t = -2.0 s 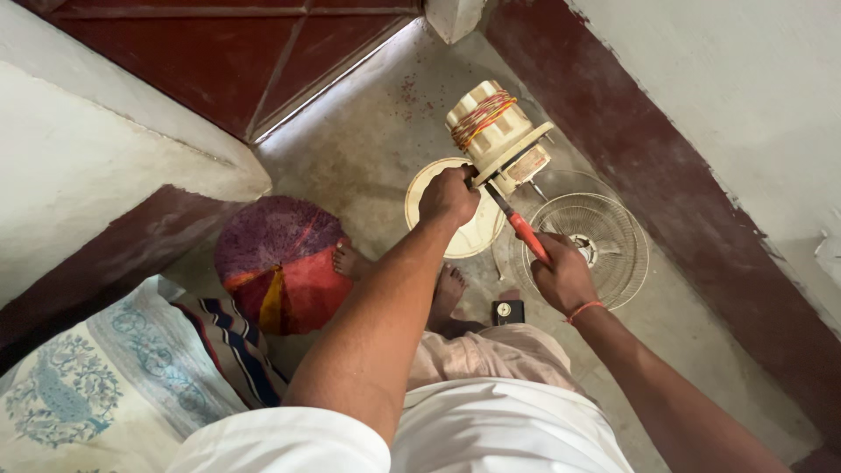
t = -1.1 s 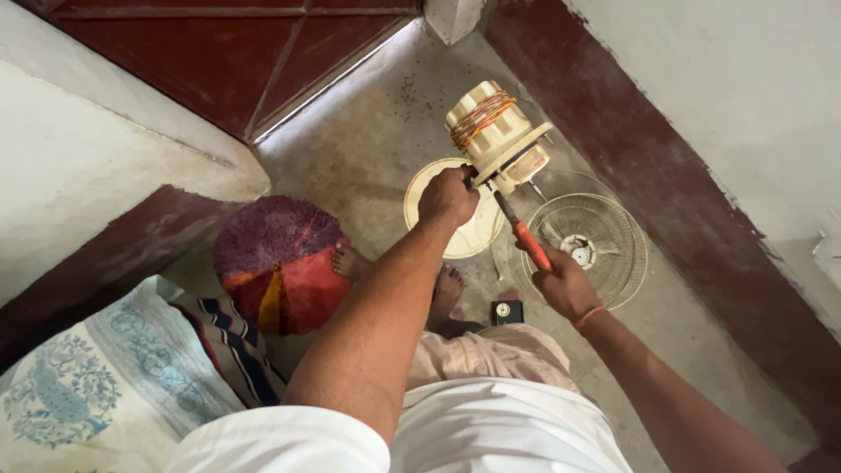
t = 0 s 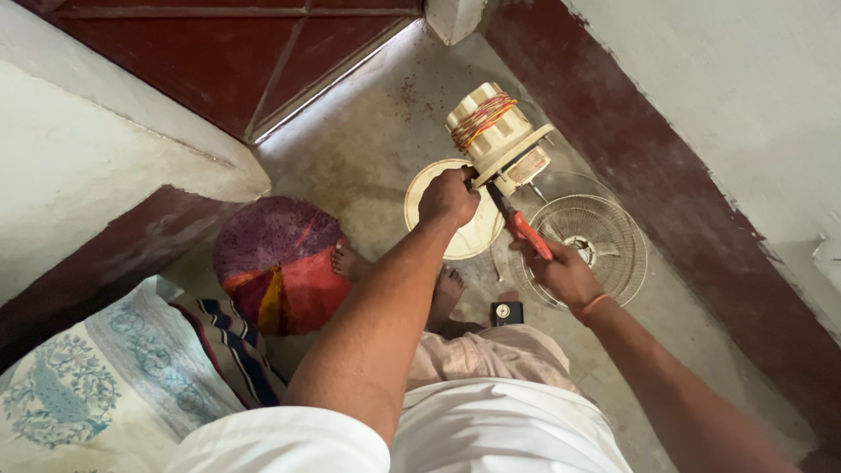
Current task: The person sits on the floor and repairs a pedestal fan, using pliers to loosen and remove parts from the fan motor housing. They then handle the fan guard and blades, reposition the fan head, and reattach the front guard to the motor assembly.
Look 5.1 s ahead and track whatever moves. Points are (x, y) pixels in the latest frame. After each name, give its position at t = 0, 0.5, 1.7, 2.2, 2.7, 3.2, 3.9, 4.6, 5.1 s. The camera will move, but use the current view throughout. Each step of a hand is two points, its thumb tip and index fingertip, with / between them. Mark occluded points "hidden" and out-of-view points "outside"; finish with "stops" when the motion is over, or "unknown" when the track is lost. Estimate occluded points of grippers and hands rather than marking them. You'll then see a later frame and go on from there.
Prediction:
right hand: (530, 267)/(511, 249) (540, 279)/(527, 250) (540, 274)/(533, 256) (532, 260)/(517, 247) (527, 281)/(513, 262) (536, 274)/(521, 249) (536, 261)/(519, 245) (537, 289)/(526, 269) (541, 277)/(530, 250)

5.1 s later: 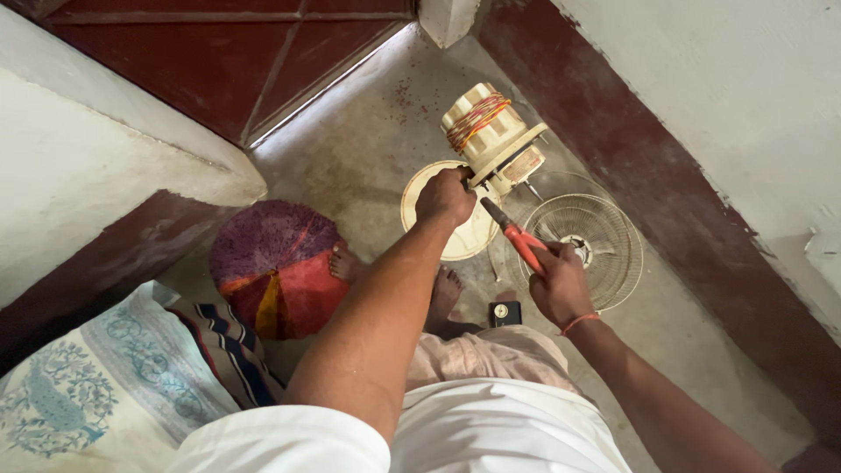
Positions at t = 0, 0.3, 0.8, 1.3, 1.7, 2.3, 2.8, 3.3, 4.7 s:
right hand: (538, 275)/(526, 249) (542, 275)/(533, 238) (540, 265)/(530, 229) (536, 271)/(510, 257) (531, 270)/(517, 256) (542, 268)/(531, 229) (526, 265)/(510, 246) (537, 277)/(525, 250) (533, 252)/(517, 250)

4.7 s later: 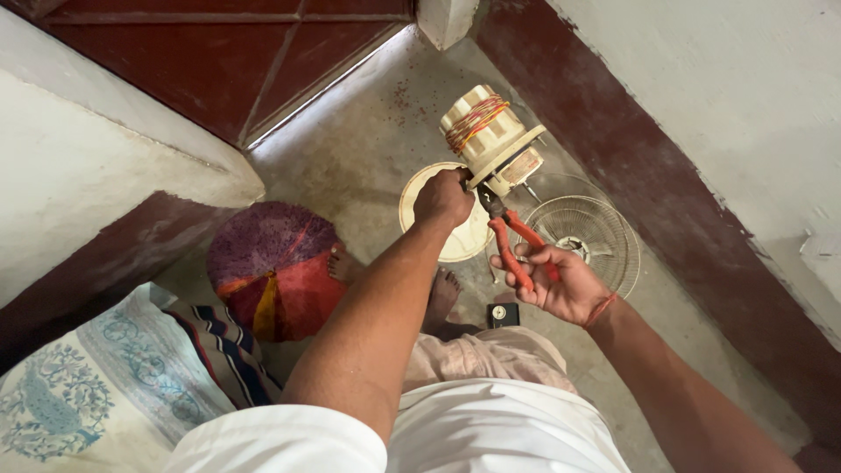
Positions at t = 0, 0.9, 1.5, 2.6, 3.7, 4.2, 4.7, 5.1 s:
right hand: (531, 254)/(516, 251) (528, 250)/(527, 261) (521, 268)/(492, 263) (528, 261)/(526, 228) (523, 271)/(503, 255) (523, 265)/(523, 231) (526, 260)/(494, 254) (525, 269)/(525, 253)

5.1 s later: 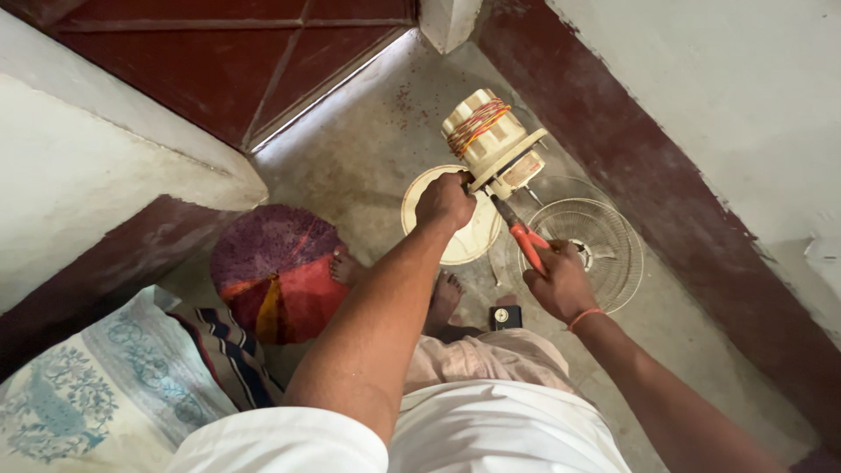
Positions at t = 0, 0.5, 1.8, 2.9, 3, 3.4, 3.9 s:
right hand: (527, 272)/(527, 256) (534, 273)/(529, 238) (532, 263)/(528, 231) (534, 280)/(529, 248) (535, 278)/(532, 244) (531, 266)/(527, 233) (520, 264)/(500, 262)

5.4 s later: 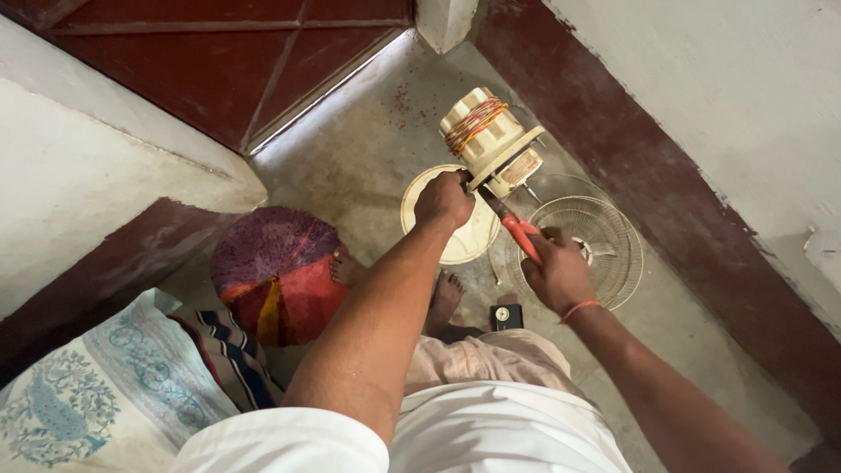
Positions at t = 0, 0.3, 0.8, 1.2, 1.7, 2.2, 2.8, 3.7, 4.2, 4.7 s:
right hand: (528, 262)/(524, 233) (527, 271)/(498, 253) (538, 271)/(534, 237) (536, 264)/(528, 230) (533, 262)/(528, 230) (529, 280)/(518, 254) (531, 263)/(526, 228) (528, 272)/(523, 247) (535, 265)/(528, 231) (533, 262)/(527, 235)

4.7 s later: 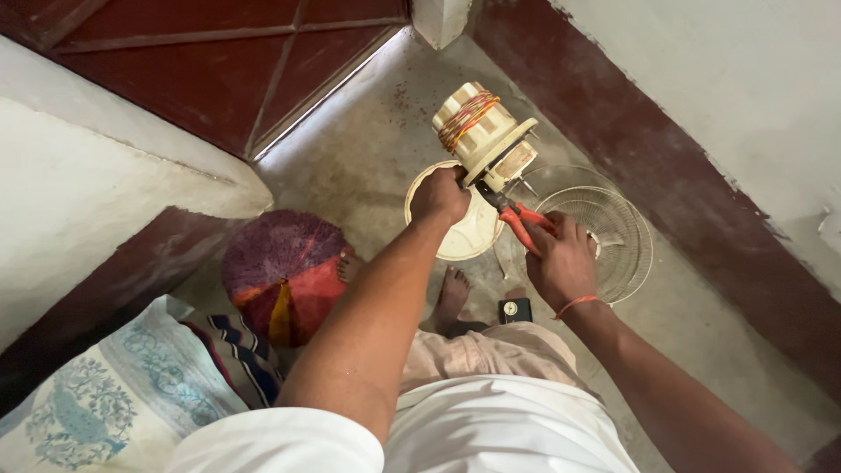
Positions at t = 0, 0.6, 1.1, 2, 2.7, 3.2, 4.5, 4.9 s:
red-handled pliers: (513, 213) (511, 227) (513, 215) (502, 225) (509, 216) (503, 220) (507, 215) (500, 225)
right hand: (535, 255)/(528, 228) (530, 270)/(517, 243) (533, 259)/(522, 223) (526, 269)/(498, 254) (529, 256)/(521, 227) (517, 261)/(499, 249) (531, 252)/(521, 225) (526, 269)/(498, 253)

